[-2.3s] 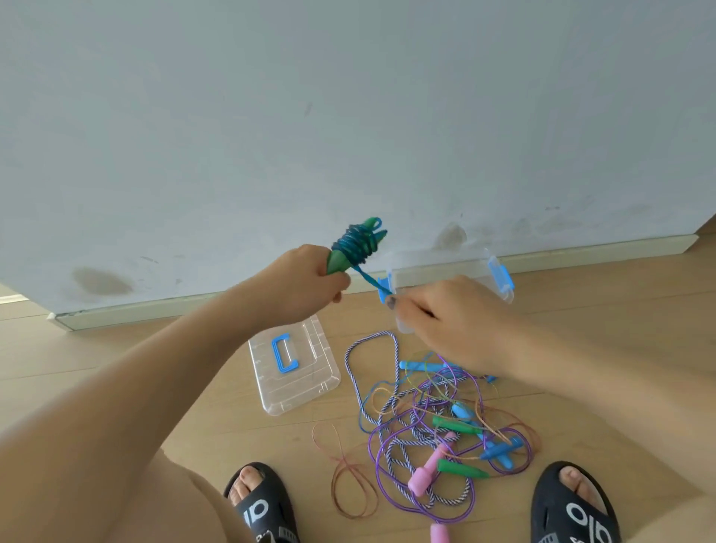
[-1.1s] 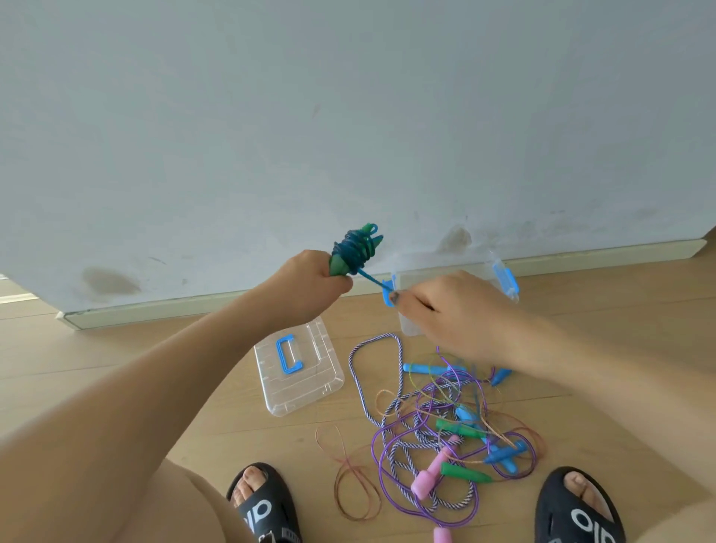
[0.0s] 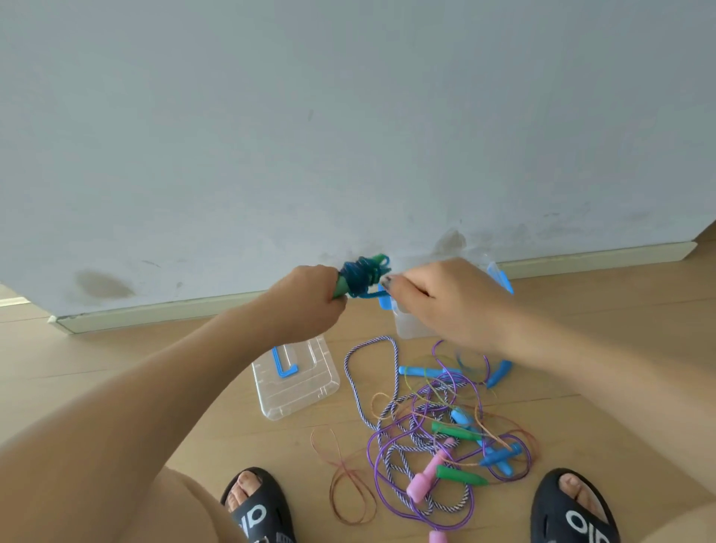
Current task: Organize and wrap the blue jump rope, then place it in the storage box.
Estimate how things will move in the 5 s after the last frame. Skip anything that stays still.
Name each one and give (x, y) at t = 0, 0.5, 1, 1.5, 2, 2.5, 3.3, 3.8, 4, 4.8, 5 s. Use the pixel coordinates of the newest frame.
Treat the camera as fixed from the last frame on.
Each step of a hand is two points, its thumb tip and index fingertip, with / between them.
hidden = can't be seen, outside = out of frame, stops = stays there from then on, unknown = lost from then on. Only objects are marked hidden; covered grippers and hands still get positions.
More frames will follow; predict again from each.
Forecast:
blue jump rope with green handles: (360, 277) (406, 318) (366, 281) (416, 331) (377, 264) (377, 278) (374, 286) (366, 267) (365, 268) (378, 249) (390, 256)
left hand: (336, 291)/(324, 300) (387, 323)/(393, 308) (348, 297)/(333, 306) (401, 335)/(388, 331) (373, 291)/(349, 303) (406, 310)/(364, 293) (395, 296)/(392, 274) (377, 284)/(380, 269) (371, 278)/(378, 262) (394, 252)/(386, 242) (409, 257)/(400, 252)
right hand: (386, 275)/(435, 302) (384, 270)/(431, 290) (394, 289)/(438, 316) (380, 277)/(439, 293) (415, 266)/(422, 285) (390, 286)/(398, 278) (383, 275)/(385, 279) (393, 268)/(373, 268) (411, 259)/(367, 259) (424, 242)/(421, 269) (418, 243)/(418, 273)

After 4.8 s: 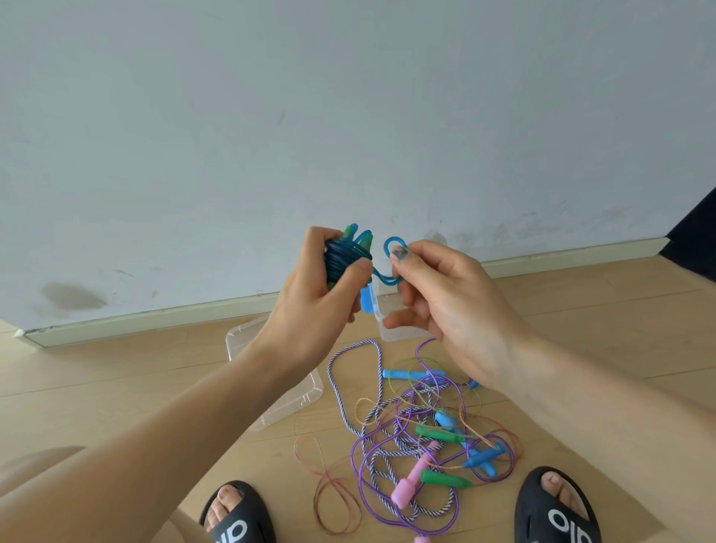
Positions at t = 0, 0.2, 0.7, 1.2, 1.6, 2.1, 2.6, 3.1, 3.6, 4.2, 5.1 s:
blue jump rope with green handles: (346, 259) (357, 266) (355, 264) (356, 267) (373, 304) (368, 311) (359, 319) (360, 318) (359, 312) (361, 343) (362, 327)
left hand: (362, 261)/(355, 251) (378, 266)/(368, 261) (376, 267)/(366, 255) (376, 268)/(366, 259) (407, 306)/(382, 314) (386, 296)/(379, 293) (386, 318)/(365, 313) (390, 330)/(372, 311) (384, 320)/(364, 305) (390, 339)/(370, 334) (380, 305)/(366, 315)
right hand: (392, 250)/(389, 278) (386, 251)/(386, 283) (382, 257)/(384, 290) (387, 249)/(389, 282) (368, 270)/(383, 281) (370, 274)/(376, 267) (393, 313)/(404, 302) (401, 319)/(395, 322) (407, 316)/(392, 306) (394, 301)/(381, 306) (398, 284)/(385, 284)

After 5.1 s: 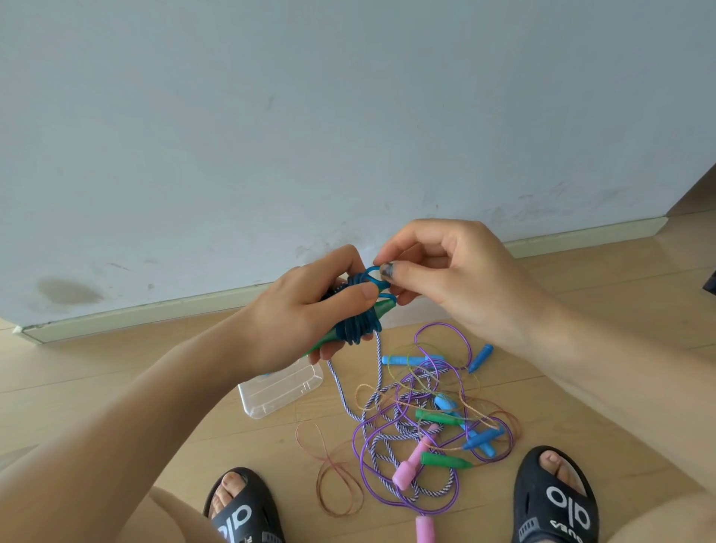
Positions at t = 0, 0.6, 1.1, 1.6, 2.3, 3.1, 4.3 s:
blue jump rope with green handles: (356, 311) (360, 303) (353, 308) (357, 304) (359, 299) (366, 302) (374, 281)
left hand: (373, 288)/(360, 298) (372, 272)/(368, 262) (364, 266)/(365, 264) (363, 267)/(361, 266) (353, 261)/(356, 258) (353, 268)/(356, 268) (365, 252)/(365, 255)
right hand: (391, 267)/(378, 266) (387, 267)/(379, 269) (397, 274)/(379, 261) (389, 266)/(381, 259) (379, 262)/(375, 259) (380, 267)/(384, 250) (383, 251)/(385, 234)

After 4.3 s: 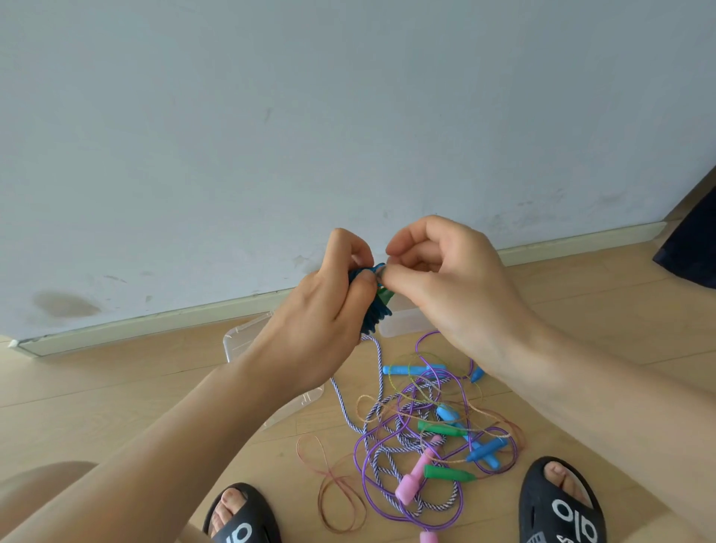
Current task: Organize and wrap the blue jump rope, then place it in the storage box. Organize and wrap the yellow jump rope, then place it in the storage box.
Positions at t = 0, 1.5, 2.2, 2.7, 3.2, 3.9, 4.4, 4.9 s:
blue jump rope with green handles: (375, 299) (379, 303) (379, 286) (408, 258) (384, 302) (391, 307) stops
yellow jump rope with blue handles: (424, 400) (424, 400) (424, 400) (424, 400) (424, 400) (424, 400) (415, 392) (424, 302)
left hand: (365, 270)/(366, 273) (366, 268)/(374, 281) (382, 273)/(367, 269) (366, 267)/(357, 259) (367, 283)/(364, 292) (377, 372)/(374, 371) (391, 382)/(392, 366) (407, 290)/(400, 317)
right hand: (384, 268)/(386, 251) (405, 257)/(379, 246) (392, 257)/(390, 286) (397, 258)/(402, 256) (381, 303)/(385, 302) (406, 333)/(409, 334) (419, 391)/(418, 391) (409, 277)/(408, 283)

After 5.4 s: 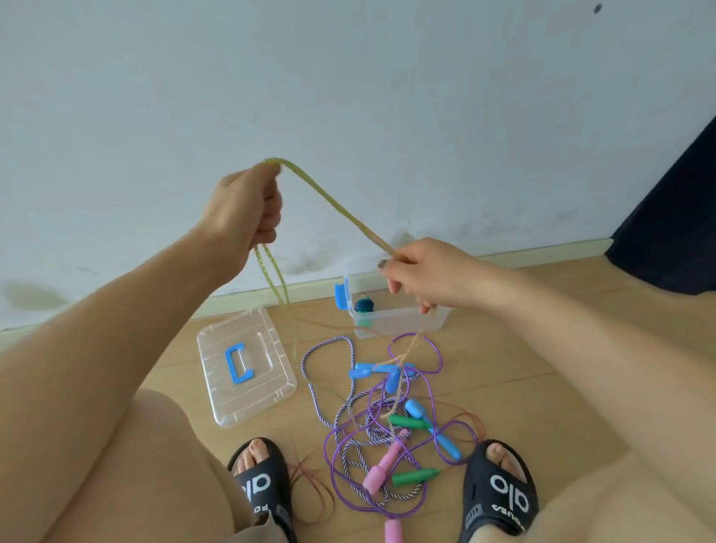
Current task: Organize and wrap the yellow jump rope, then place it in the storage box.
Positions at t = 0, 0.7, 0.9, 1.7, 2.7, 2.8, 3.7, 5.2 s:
yellow jump rope with blue handles: (369, 235) (375, 180) (373, 217) (400, 270) (344, 291) (344, 292) (336, 301) (327, 219)
left hand: (276, 175)/(251, 193) (307, 201)/(276, 241) (317, 243)/(291, 260) (406, 335)/(400, 335) (369, 269)/(338, 293) (367, 268)/(338, 296) (372, 284)/(342, 306) (338, 242)/(324, 249)
right hand: (383, 264)/(395, 291) (408, 223)/(405, 241) (389, 229)/(387, 232) (406, 181)/(410, 182) (372, 281)/(375, 279) (378, 287)/(379, 290) (353, 274)/(363, 304) (375, 242)/(359, 235)

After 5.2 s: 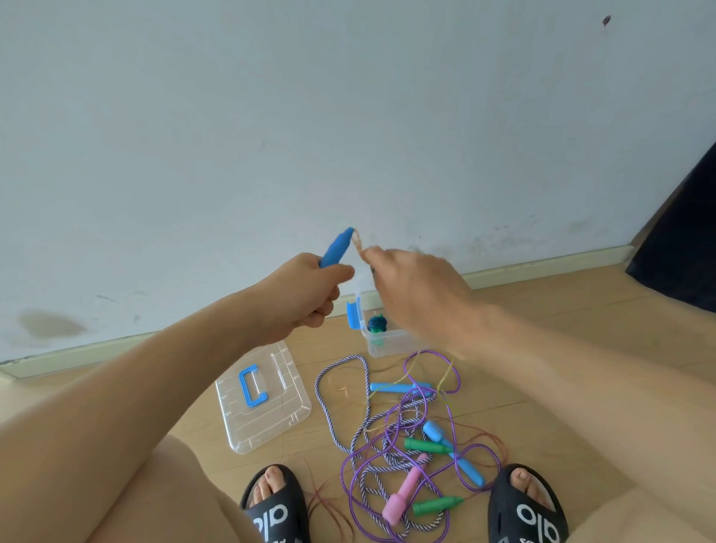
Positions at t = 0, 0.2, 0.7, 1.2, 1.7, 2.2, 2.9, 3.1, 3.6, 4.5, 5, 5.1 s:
yellow jump rope with blue handles: (339, 249) (342, 275) (357, 322) (370, 283) (372, 278) (346, 281) (382, 315) (387, 322) (386, 330) (346, 298) (409, 320) (406, 307)
left hand: (350, 272)/(337, 281) (338, 288)/(318, 299) (382, 333)/(353, 312) (377, 291)/(342, 310) (389, 279)/(344, 304) (358, 283)/(321, 301) (391, 334)/(352, 319) (403, 341)/(369, 322) (396, 357)/(362, 341) (331, 301)/(320, 303) (392, 327)/(381, 319) (388, 319)/(376, 313)
right hand: (389, 271)/(372, 264) (371, 297)/(367, 301) (362, 318)/(377, 326) (368, 254)/(385, 287) (374, 293)/(379, 299) (366, 288)/(381, 323) (367, 226)/(415, 256) (351, 228)/(401, 256) (353, 297)/(390, 301) (358, 289)/(409, 314) (352, 262)/(405, 283) (355, 260)/(390, 292)

